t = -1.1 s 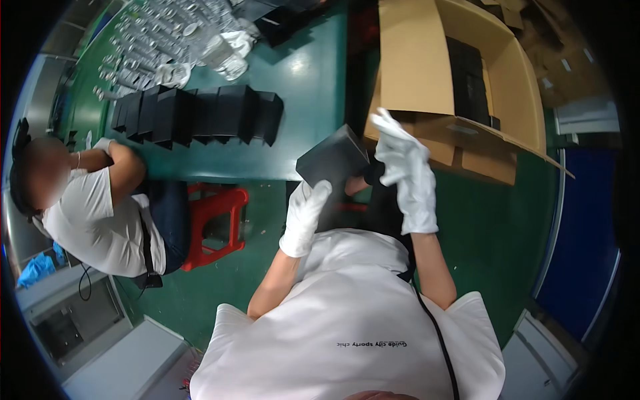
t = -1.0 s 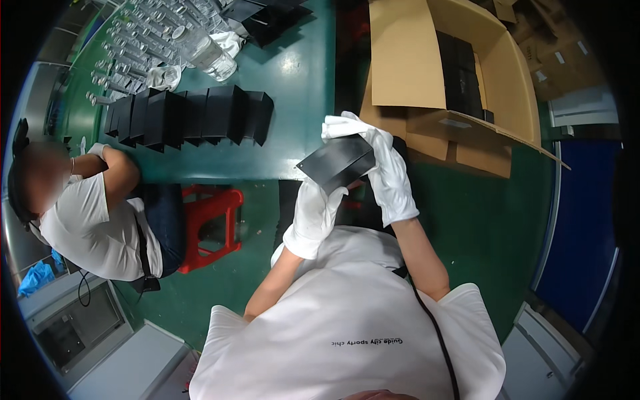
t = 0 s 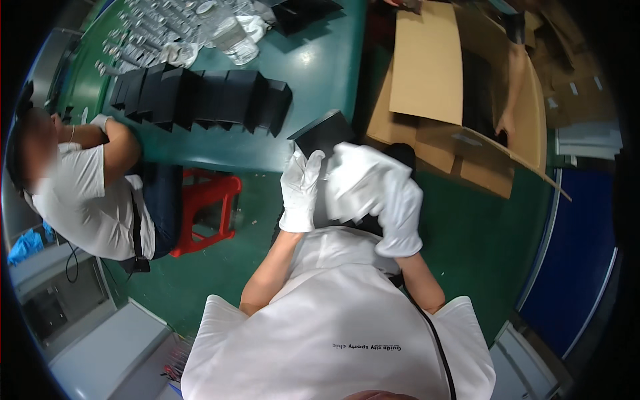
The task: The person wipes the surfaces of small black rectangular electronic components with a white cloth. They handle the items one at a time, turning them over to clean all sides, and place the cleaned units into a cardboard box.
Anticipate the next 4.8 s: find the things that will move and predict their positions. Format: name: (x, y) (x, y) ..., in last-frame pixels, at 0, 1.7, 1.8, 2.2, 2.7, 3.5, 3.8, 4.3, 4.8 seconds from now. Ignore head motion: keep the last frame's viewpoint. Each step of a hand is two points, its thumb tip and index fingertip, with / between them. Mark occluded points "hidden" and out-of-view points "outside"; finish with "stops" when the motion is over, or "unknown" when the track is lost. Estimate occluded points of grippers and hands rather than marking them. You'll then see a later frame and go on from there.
white wiping cloth: (355, 182) (347, 138) (348, 139) (392, 178) (363, 182) (356, 184) (375, 191) (315, 106) (361, 200)
black rectangular casing: (324, 136) (319, 144) (320, 143) (307, 115) (199, 89) stops
black rectangular casing: hidden hidden hidden hidden hidden outside (295, 5) (315, 68) (334, 138)
left hand: (321, 161)/(317, 156) (335, 170)/(341, 164) (335, 169)/(341, 163) (312, 152)/(306, 135) (223, 118)/(206, 119) outside/(284, 12) (296, 24)/(306, 38) (296, 151)/(319, 144) (312, 153)/(330, 139)
right hand: (375, 186)/(377, 182) (354, 162)/(352, 153) (357, 165)/(353, 154) (428, 160)/(389, 165) (393, 166)/(365, 170) (359, 192)/(361, 185) (388, 175)/(377, 173) (318, 122)/(310, 101) (378, 194)/(375, 176)

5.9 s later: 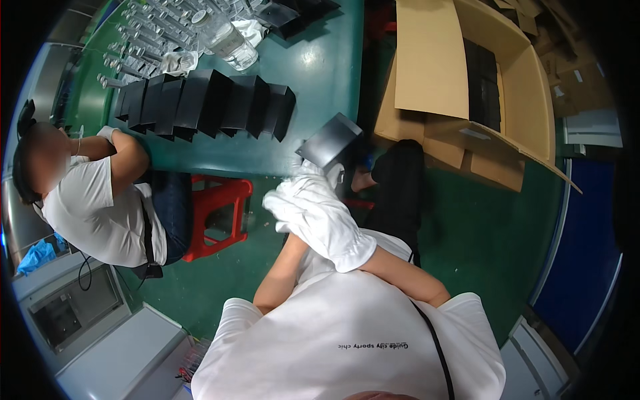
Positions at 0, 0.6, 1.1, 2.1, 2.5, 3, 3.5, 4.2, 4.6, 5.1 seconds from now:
white wiping cloth: (290, 200) (300, 145) (310, 202) (373, 157) (404, 167) (354, 156) (320, 134) (310, 137) (313, 139) (316, 137)
black rectangular casing: (330, 141) (325, 147) (321, 153) (336, 162) (335, 168) (230, 161) (73, 209) (101, 116) (85, 145) (85, 145)
black rectangular casing: (171, 104) (171, 104) (171, 104) (171, 104) (171, 104) (171, 104) (171, 104) (171, 104) (171, 104) (150, 96)
left hand: (331, 190)/(330, 180) (322, 161)/(318, 150) (320, 190)/(321, 179) (350, 186)/(351, 175) (350, 179)/(348, 179) (289, 166)/(282, 154) (144, 150)/(139, 146) (130, 104)/(124, 108) (128, 127)/(122, 123) (151, 108)/(148, 110)
right hand: (293, 219)/(281, 204) (302, 142)/(298, 112) (330, 215)/(318, 198) (385, 148)/(388, 169) (423, 169)/(406, 161) (387, 132)/(359, 118) (342, 110)/(315, 108) (327, 123)/(307, 114) (329, 122)/(309, 116) (333, 120)/(317, 113)

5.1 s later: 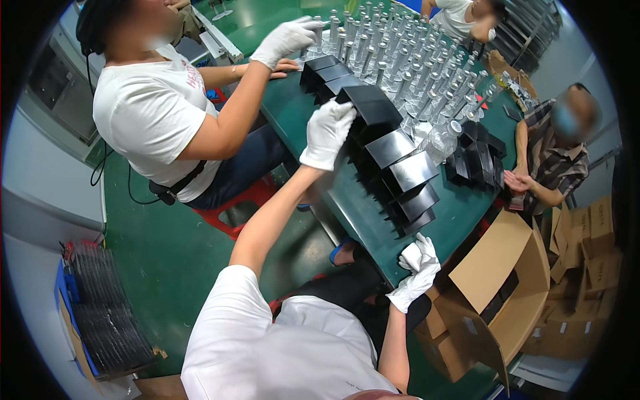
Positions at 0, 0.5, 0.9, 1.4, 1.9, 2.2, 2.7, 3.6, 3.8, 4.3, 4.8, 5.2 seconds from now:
white wiping cloth: (413, 257) (414, 256) (411, 256) (410, 253) (405, 253) (420, 294) (416, 303) (405, 290) (418, 315) (448, 285) (412, 279) (432, 306)
black rectangular casing: (390, 149) (390, 149) (390, 149) (369, 104) (379, 112) stops
black rectangular casing: (371, 109) (344, 71) (348, 72) (348, 72) (348, 72) (348, 72) (348, 72) (348, 72) hidden hidden hidden hidden
black rectangular casing: hidden hidden hidden hidden (464, 169) (464, 169) (463, 180) (434, 269) (439, 271) (436, 298) (437, 284) (419, 266)
left hand: (354, 111)/(350, 108) (329, 80)/(325, 74) (373, 186)/(364, 164) (352, 114)/(345, 115) (431, 218)/(436, 206) (465, 178)/(465, 188) (458, 187)/(456, 196) (411, 262)/(425, 271) (416, 265)/(426, 267) (406, 301)/(418, 297) (398, 290)/(407, 276) (396, 281)/(395, 275)
right hand: (436, 260)/(426, 244) (432, 261)/(424, 245) (431, 261)/(423, 245) (426, 261)/(421, 250) (422, 259)/(416, 255) (438, 299)/(427, 288) (436, 306)/(424, 301) (393, 310)/(398, 296) (446, 320)/(429, 309) (461, 300)/(449, 285) (395, 286)/(404, 272) (430, 315)/(439, 311)

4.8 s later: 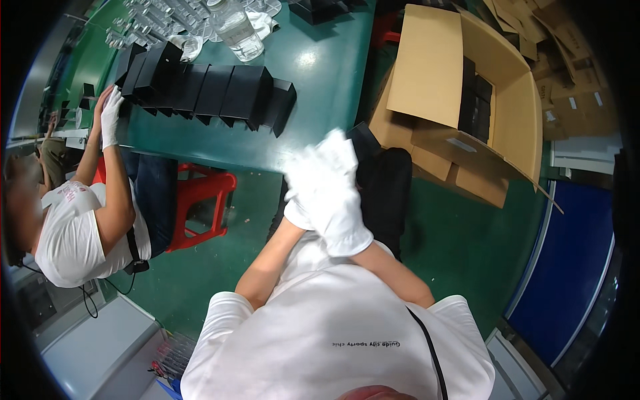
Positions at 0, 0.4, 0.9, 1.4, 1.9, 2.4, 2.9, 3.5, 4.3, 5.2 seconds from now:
white wiping cloth: (322, 162) (379, 169) (295, 153) (401, 149) (355, 142) (356, 160) (396, 177) (352, 189) (370, 200) (318, 151)
black rectangular casing: (364, 142) (324, 140) (327, 126) (322, 146) (326, 147) (325, 152) (267, 95) (173, 86) stops
black rectangular casing: hidden hidden hidden hidden hidden hidden hidden hidden outside (329, 124)
left hand: (336, 176)/(333, 155) (326, 169)/(320, 165) (312, 174)/(310, 164) (328, 167)/(331, 155) (345, 170)/(349, 163) (340, 177)/(347, 170) (251, 137)/(241, 124) (182, 116)/(159, 112) outside (318, 160)/(331, 149)
right hand: (310, 184)/(303, 164) (385, 180)/(393, 168) (281, 184)/(270, 162) (412, 144)/(402, 130) (368, 176)/(356, 152) (371, 177)/(373, 171) (421, 170)/(406, 169) (370, 183)/(361, 184) (384, 189)/(377, 180) (317, 185)/(308, 162)

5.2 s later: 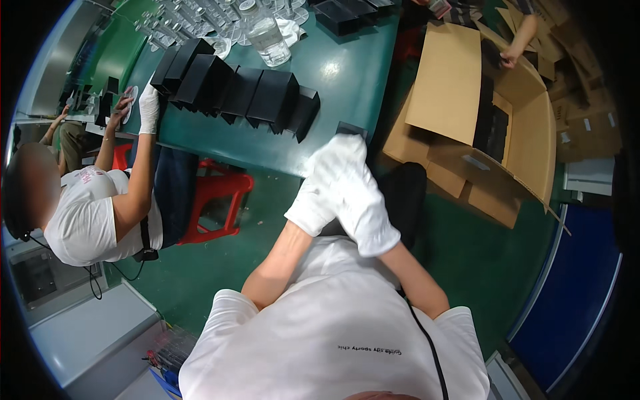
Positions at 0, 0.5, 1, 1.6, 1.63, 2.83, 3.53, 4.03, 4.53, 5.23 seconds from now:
white wiping cloth: (338, 158) (418, 159) (369, 160) (398, 116) (376, 114) (385, 167) (382, 183) (385, 171) (392, 155) (395, 149)
black rectangular casing: (350, 133) (373, 169) (359, 159) (343, 148) (340, 148) (359, 167) (230, 87) stops
clear plastic bottle: (265, 37) (265, 37) (265, 37) (265, 37) (265, 37) (265, 37) (265, 37) (265, 37) (264, 35) (376, 54)
left hand: (337, 167)/(350, 158) (371, 195)/(373, 182) (359, 195)/(362, 185) (340, 178)/(339, 170) (339, 178)/(338, 170) (363, 193)/(368, 188) (237, 115)/(226, 115) (249, 57)/(223, 22) (255, 39)/(253, 22) (358, 28)/(363, 11)
right hand: (334, 191)/(328, 167) (426, 184)/(414, 172) (352, 187)/(352, 166) (382, 147)/(384, 125) (360, 146)/(365, 120) (381, 190)/(379, 178) (402, 191)/(393, 182) (413, 161)/(392, 155) (419, 150)/(399, 134) (389, 154)/(393, 139)

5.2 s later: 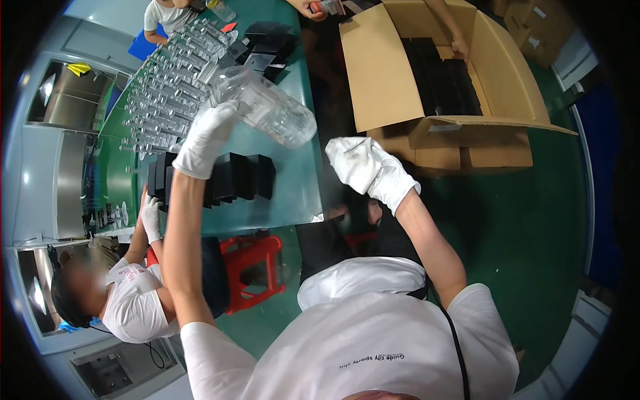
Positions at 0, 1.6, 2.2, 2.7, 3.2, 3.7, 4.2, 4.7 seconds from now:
white wiping cloth: (352, 162) (360, 142) (360, 146) (365, 150) (375, 170) (358, 127) (298, 192) (375, 153)
black rectangular casing: hidden hidden hidden hidden (249, 76) (306, 170) (306, 158) (329, 180)
clear plastic bottle: (266, 106) (331, 213) (245, 113) (224, 110) stops
left hand: (230, 105)/(242, 79) (349, 183)/(356, 186) (245, 118)/(237, 98) (249, 84)/(254, 74) (248, 81)/(260, 78) (297, 188)/(309, 183) (308, 195)/(315, 181) (332, 202)/(329, 193)
right hand: (350, 169)/(345, 154) (361, 150)/(352, 134) (356, 150)/(355, 141) (353, 158)/(354, 150) (387, 158)/(373, 148) (355, 142)/(354, 123) (302, 209)/(288, 198) (379, 166)/(372, 162)

